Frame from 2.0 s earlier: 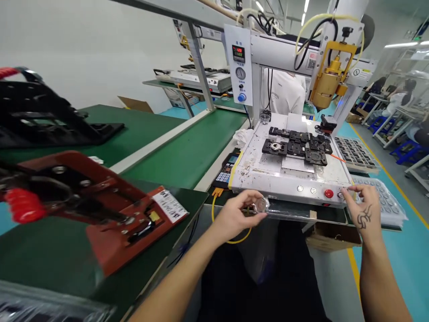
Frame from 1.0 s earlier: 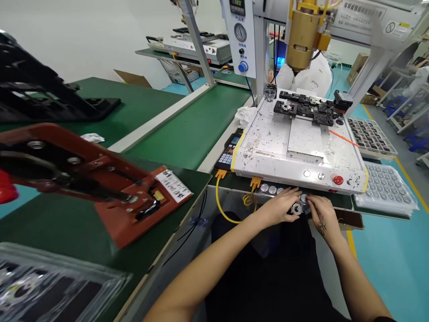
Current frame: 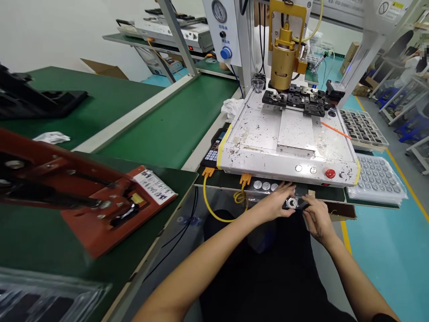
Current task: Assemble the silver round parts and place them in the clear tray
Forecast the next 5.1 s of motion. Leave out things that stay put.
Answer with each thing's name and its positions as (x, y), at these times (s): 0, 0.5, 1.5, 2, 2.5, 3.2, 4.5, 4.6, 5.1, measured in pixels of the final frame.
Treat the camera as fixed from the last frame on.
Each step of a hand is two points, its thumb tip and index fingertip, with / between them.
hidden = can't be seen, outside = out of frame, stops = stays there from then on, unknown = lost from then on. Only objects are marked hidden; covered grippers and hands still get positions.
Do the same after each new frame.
silver watch case: (292, 203) (285, 208) (269, 206) (267, 216) (262, 220) (265, 221) (244, 220) (238, 223) (208, 222)
small round silver disc: hidden hidden (289, 202) (285, 209) (274, 216) (268, 219) (249, 215) (244, 217) (224, 207)
left hand: (293, 212)/(295, 201) (285, 216)/(289, 205) (276, 217)/(270, 198) (267, 216)/(271, 202) (263, 220)/(270, 203) (268, 221)/(274, 205) (250, 215)/(250, 215) (246, 217)/(248, 217) outside
right hand: (307, 213)/(303, 213) (305, 199)/(303, 199) (288, 200)/(291, 200) (287, 205)/(290, 210) (275, 212)/(281, 218) (272, 215)/(277, 221) (254, 224)/(239, 206) (252, 225)/(233, 211) (230, 217)/(217, 204)

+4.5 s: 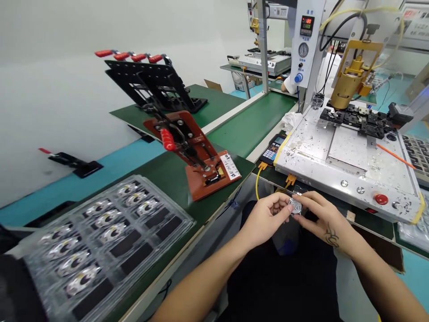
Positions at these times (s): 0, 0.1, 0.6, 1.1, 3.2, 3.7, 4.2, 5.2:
silver watch case: (295, 207) (291, 207) (278, 195) (241, 179) hidden (205, 183) (205, 183) hidden
silver watch case: (83, 280) (83, 280) (83, 280) (83, 280) (83, 280) (83, 280) (58, 272) (347, 169)
small round silver disc: (295, 207) (291, 206) (282, 191) (249, 175) hidden hidden hidden hidden
red-handled toggle press lever: (168, 140) (168, 140) (174, 152) (126, 82) hidden (166, 137) stops
left hand: (297, 206)/(294, 207) (294, 207)/(293, 208) (196, 144)/(176, 167) unknown
right hand: (297, 216)/(289, 196) (295, 216)/(286, 198) (284, 201)/(280, 187) (249, 183)/(248, 172) unknown

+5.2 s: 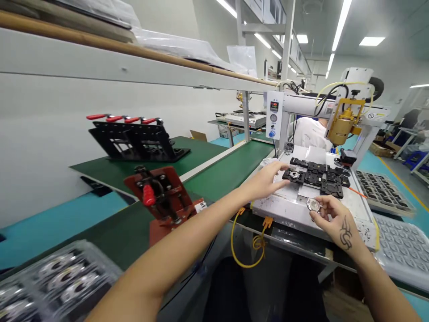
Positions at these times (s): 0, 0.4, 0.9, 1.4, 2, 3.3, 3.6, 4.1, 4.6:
silver watch case: (295, 174) (290, 169) (289, 157) (264, 181) (282, 228) (305, 265) (303, 266) (303, 252) (304, 256)
silver watch case: (313, 205) (347, 209) (302, 175) (301, 167) (299, 159) stops
clear plastic tray of small discs: hidden hidden hidden hidden (301, 238) (295, 245) (294, 244) (294, 237) (298, 243)
left hand: (289, 183)/(291, 169) (294, 179)/(295, 173) (292, 163)/(291, 157) (266, 191)/(265, 178) (283, 239)/(283, 224) (304, 277)/(311, 261) (302, 279)/(307, 265) (302, 261)/(306, 248) (303, 263)/(305, 250)
right hand: (310, 211)/(313, 202) (344, 215)/(346, 205) (301, 180)/(304, 175) (292, 176)/(295, 175) (357, 208)/(358, 211) (312, 255)/(307, 246) (316, 266)/(308, 262) (318, 266)/(312, 262) (327, 252)/(326, 253)

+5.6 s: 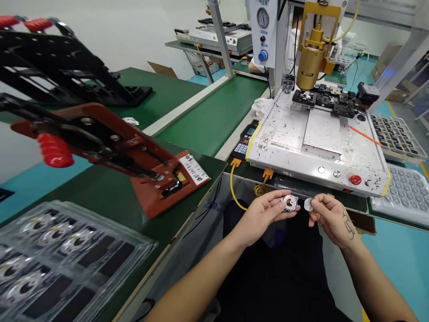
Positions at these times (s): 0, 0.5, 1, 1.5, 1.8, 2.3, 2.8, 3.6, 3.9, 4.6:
silver watch case: hidden hidden hidden hidden hidden hidden hidden hidden (117, 207) (132, 197)
silver watch case: (290, 203) (291, 208) (291, 209) (292, 209) (290, 206) (284, 197) (276, 203) (251, 191) (221, 178) (184, 170)
small round silver disc: hidden hidden hidden hidden hidden hidden hidden hidden (117, 207) (132, 197)
small round silver disc: (308, 205) (298, 208) (291, 209) (292, 209) (290, 206) (283, 198) (275, 203) (250, 192) (221, 178) (184, 170)
red-handled toggle press lever: (55, 150) (55, 150) (55, 150) (55, 150) (55, 150) (55, 150) (55, 150) (25, 179) hidden (50, 150)
left hand: (289, 203)/(292, 193) (289, 208)/(295, 195) (290, 210)/(296, 197) (292, 212)/(297, 198) (290, 213)/(295, 198) (282, 206)/(280, 191) (275, 206)/(276, 208) (103, 162)/(97, 190) unknown
right hand: (312, 200)/(313, 207) (302, 204)/(305, 211) (296, 206)/(299, 213) (296, 207)/(301, 214) (294, 206)/(302, 209) (286, 199)/(288, 199) (277, 204)/(284, 206) (255, 201)/(245, 186) (223, 188)/(217, 172) (185, 178)/(186, 169)

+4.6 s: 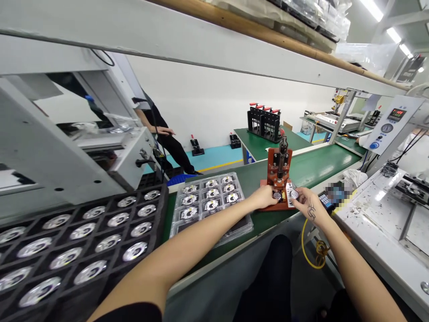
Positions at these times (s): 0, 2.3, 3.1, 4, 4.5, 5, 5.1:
silver watch case: (293, 193) (277, 199) (277, 199) hidden hidden hidden hidden
silver watch case: outside outside outside outside (412, 198) outside outside
silver watch case: (232, 198) (232, 198) (258, 194) outside outside (409, 206) (405, 205)
left hand: (280, 202)/(280, 198) (170, 220)/(175, 215) (252, 196)/(252, 196) (405, 220)/(410, 201) (398, 209)/(401, 204) (423, 196)/(422, 183) (419, 200)/(417, 185)

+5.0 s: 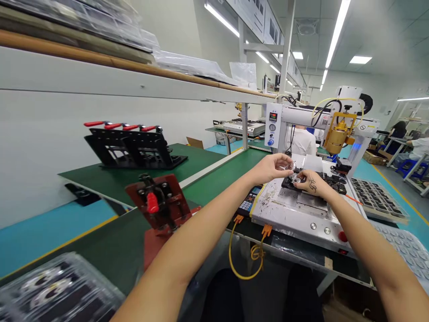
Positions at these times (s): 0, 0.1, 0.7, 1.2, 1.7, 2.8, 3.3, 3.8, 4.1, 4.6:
silver watch case: (285, 165) (279, 170) (272, 191) (291, 251) (291, 272) (295, 271) (286, 259) (299, 260) (291, 256) (286, 260)
silver watch case: (297, 181) (296, 181) (293, 182) (297, 168) stops
small round silver disc: hidden hidden hidden hidden hidden hidden hidden (320, 257) (310, 256) (302, 263)
left hand: (291, 174)/(292, 164) (287, 178)/(287, 167) (276, 203)/(276, 187) (290, 261)/(291, 245) (290, 284)/(295, 269) (296, 282)/(300, 268) (287, 270)/(291, 256) (298, 269)/(300, 256) (296, 269)/(293, 252) (285, 259)/(289, 250)
right hand: (295, 184)/(298, 180) (293, 184)/(295, 181) (293, 179)/(295, 178) (361, 235)/(372, 241) (314, 259)/(308, 255) (311, 284)/(305, 281) (315, 269)/(311, 268) (321, 254)/(318, 253) (310, 252)/(311, 254) (304, 257)/(307, 269)

